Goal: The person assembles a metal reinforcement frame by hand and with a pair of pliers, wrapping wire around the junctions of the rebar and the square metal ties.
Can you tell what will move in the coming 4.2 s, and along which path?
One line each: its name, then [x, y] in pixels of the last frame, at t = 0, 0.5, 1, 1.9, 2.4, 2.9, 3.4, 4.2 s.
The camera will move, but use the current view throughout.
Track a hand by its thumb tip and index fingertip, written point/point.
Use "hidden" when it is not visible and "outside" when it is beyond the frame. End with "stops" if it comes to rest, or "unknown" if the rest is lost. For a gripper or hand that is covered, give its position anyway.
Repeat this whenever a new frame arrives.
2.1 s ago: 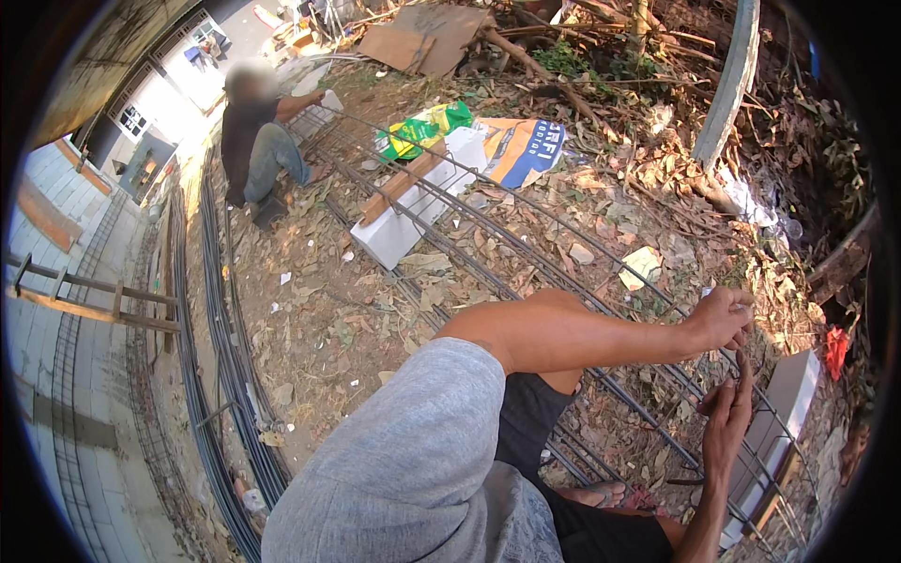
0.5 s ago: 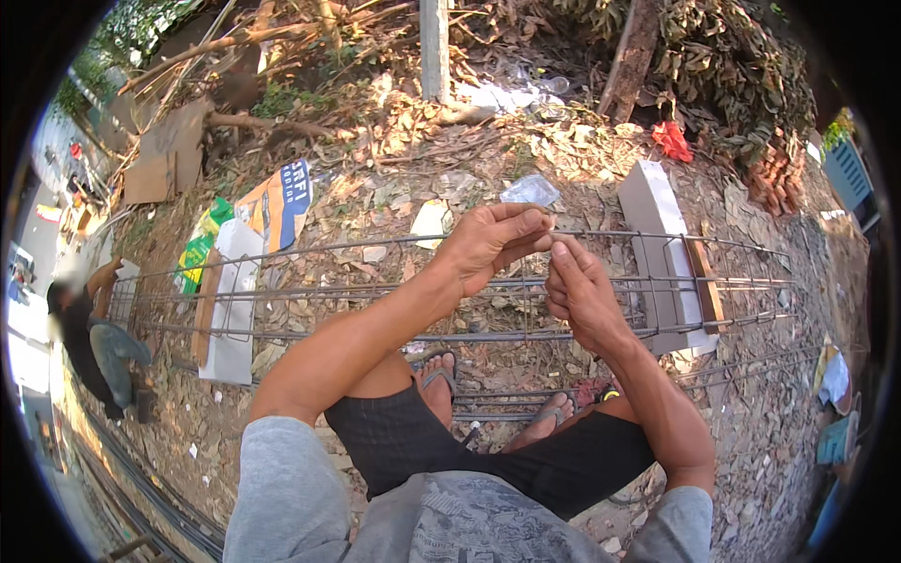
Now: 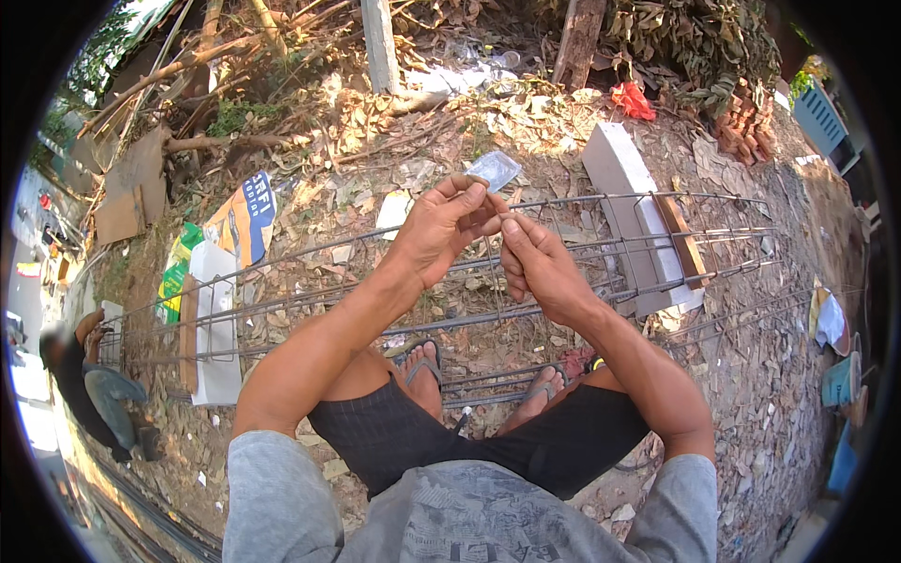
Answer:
thin tie wire: [500, 210] [442, 221] [489, 271] [375, 253] [357, 268] [297, 155] [372, 124] [540, 227]
left hand: [482, 188]/[491, 193] [412, 163]/[415, 161] [453, 194]/[457, 195] [292, 171]/[293, 165] [279, 175]/[278, 170] [311, 148]/[312, 145] [376, 129]/[378, 125] [532, 194]/[538, 189]
right hand: [507, 220]/[484, 234] [479, 275]/[475, 288] [518, 355]/[527, 353] [515, 319]/[524, 352] [486, 355]/[479, 361] [474, 371]/[465, 343] [509, 329]/[501, 307] [552, 267]/[547, 244]

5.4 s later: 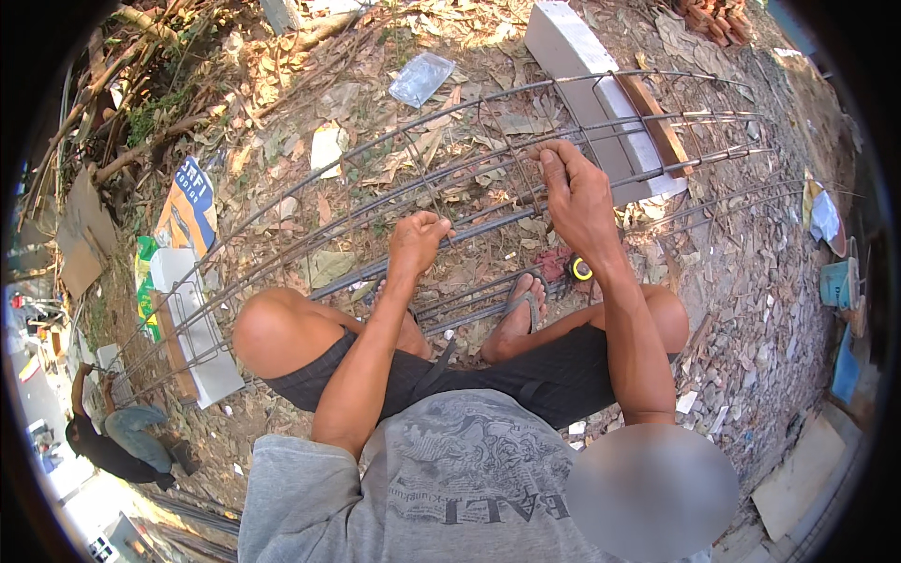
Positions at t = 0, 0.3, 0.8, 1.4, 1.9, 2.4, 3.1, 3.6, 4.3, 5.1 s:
thin tie wire: [493, 190] [482, 186] [449, 185] [454, 150] [454, 137] [424, 114] [427, 124] [426, 126] stops
left hand: [446, 221]/[441, 224] [446, 225]/[441, 228] [412, 177]/[404, 178] [407, 127]/[406, 125] [408, 122]/[409, 134] [425, 126]/[427, 131] [427, 129]/[431, 133] [425, 128]/[430, 132] [423, 130]/[436, 139] [425, 127]/[431, 139]
right hand: [545, 156]/[538, 148] [532, 165]/[524, 150] [494, 210]/[489, 201] [516, 189]/[508, 175] [529, 161]/[516, 150] [434, 94]/[436, 97] [429, 117]/[431, 114] [432, 137]/[431, 120] [422, 121]/[429, 115] [419, 143]/[426, 144]

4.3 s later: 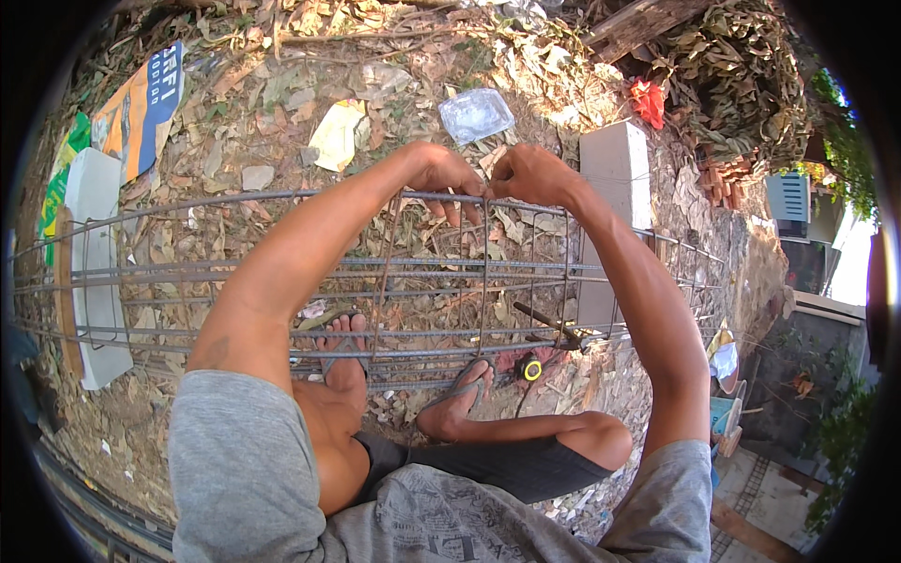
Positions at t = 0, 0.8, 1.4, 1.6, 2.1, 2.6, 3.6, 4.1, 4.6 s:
thin tie wire: [487, 194] [485, 197] [480, 204] [481, 201] [485, 199] [483, 186] [476, 158] [474, 179] [461, 158]
left hand: [481, 195]/[479, 204] [485, 192]/[476, 203] [474, 211]/[483, 191] [477, 205]/[483, 190] [473, 199]/[478, 192] [495, 194]/[489, 187] [473, 200]/[479, 189] [478, 209]/[480, 196] [473, 207]/[471, 195]
right hand: [494, 191]/[499, 185] [484, 218]/[487, 221] [482, 238]/[482, 218] [483, 243]/[482, 224] [459, 229]/[460, 230] [454, 217]/[451, 198] [473, 114]/[469, 106] [456, 157]/[462, 164] [456, 130]/[457, 127]

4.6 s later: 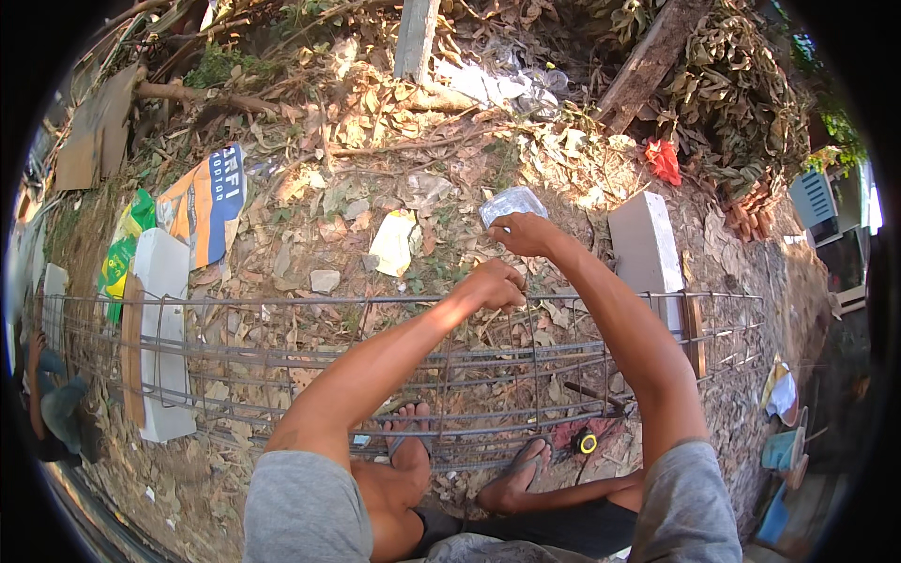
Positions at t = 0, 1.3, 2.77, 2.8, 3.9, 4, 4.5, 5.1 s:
dark metal pliers: [595, 397] [595, 397] [611, 409] [612, 408] [553, 272] stops
thin tie wire: [507, 259] [529, 292] [512, 285] [513, 286] [541, 287] stops
right hand: [500, 234]/[500, 230] [540, 306]/[541, 273] [618, 406]/[620, 411] [623, 406]/[623, 413] [605, 248]/[566, 249] [607, 247]/[568, 247] [617, 254]/[581, 263] [595, 266]/[584, 263]

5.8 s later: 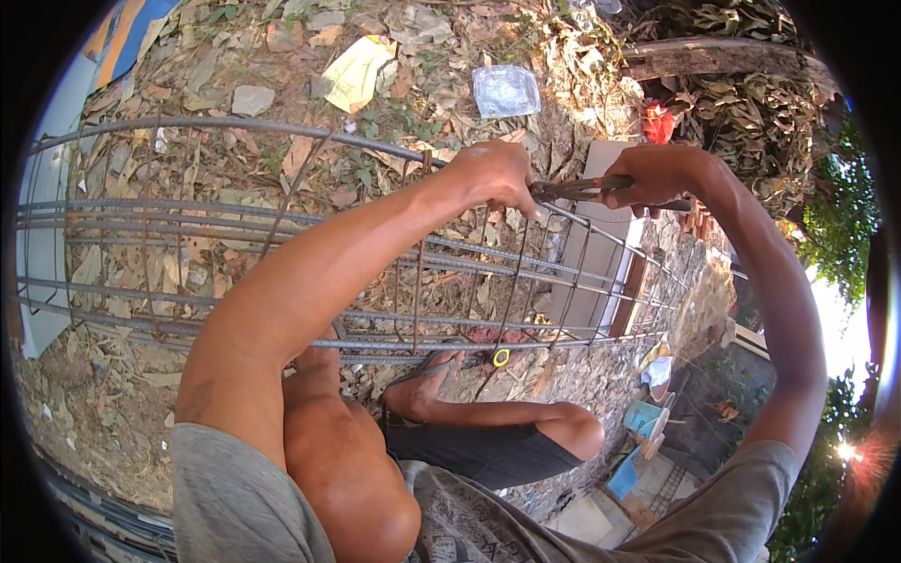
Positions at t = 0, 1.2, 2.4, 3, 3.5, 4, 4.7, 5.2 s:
left hand: [519, 215]/[505, 204] [527, 222]/[514, 188] stops
right hand: [609, 209]/[617, 200] [605, 170]/[641, 192] [645, 214]/[644, 188] [626, 177]/[638, 165] [648, 200]/[636, 171] [623, 171]/[635, 146] [655, 228]/[655, 215] [627, 174]/[628, 144]

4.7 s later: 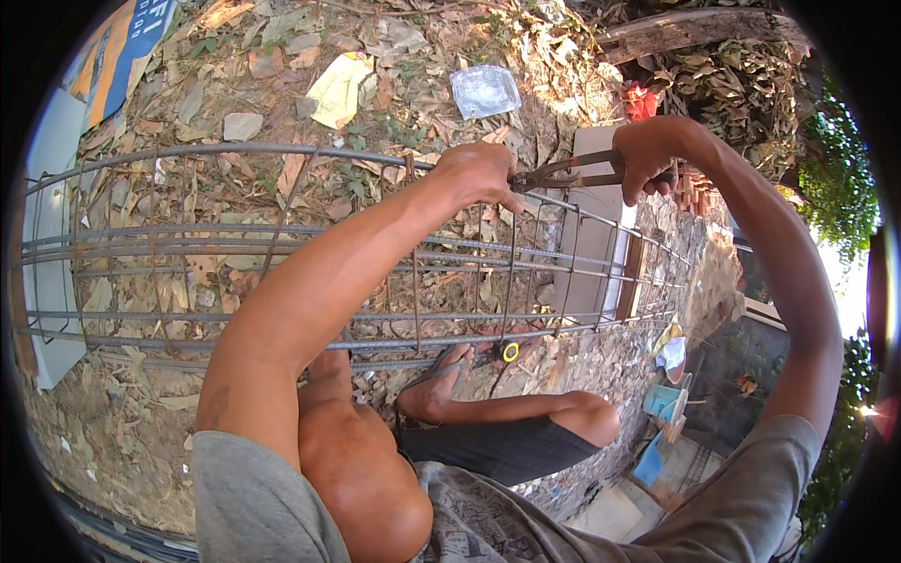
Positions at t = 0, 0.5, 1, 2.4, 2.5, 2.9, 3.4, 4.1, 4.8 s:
dark metal pliers: [569, 172] [569, 163] [573, 177] [657, 330] [601, 282] [526, 215] [671, 334] [591, 347] [591, 347]
thin tie wire: [514, 183] [516, 181] [510, 181] [630, 142] [623, 149] [565, 205] [563, 207] [520, 304] [498, 349]
left hand: [518, 214]/[501, 184] [519, 212]/[497, 184] [511, 214]/[492, 185] [646, 140]/[609, 155] [644, 142]/[603, 160] [582, 191]/[549, 212] [578, 185]/[556, 209] [538, 308]/[496, 315] [496, 349]/[484, 349]
right hand: [642, 204]/[641, 192] [608, 154]/[605, 124] [625, 185]/[619, 157] [632, 353]/[635, 325] [587, 316]/[586, 289] [524, 231]/[513, 221] [659, 336]/[660, 295] [659, 344]/[680, 335] [573, 377]/[570, 364]

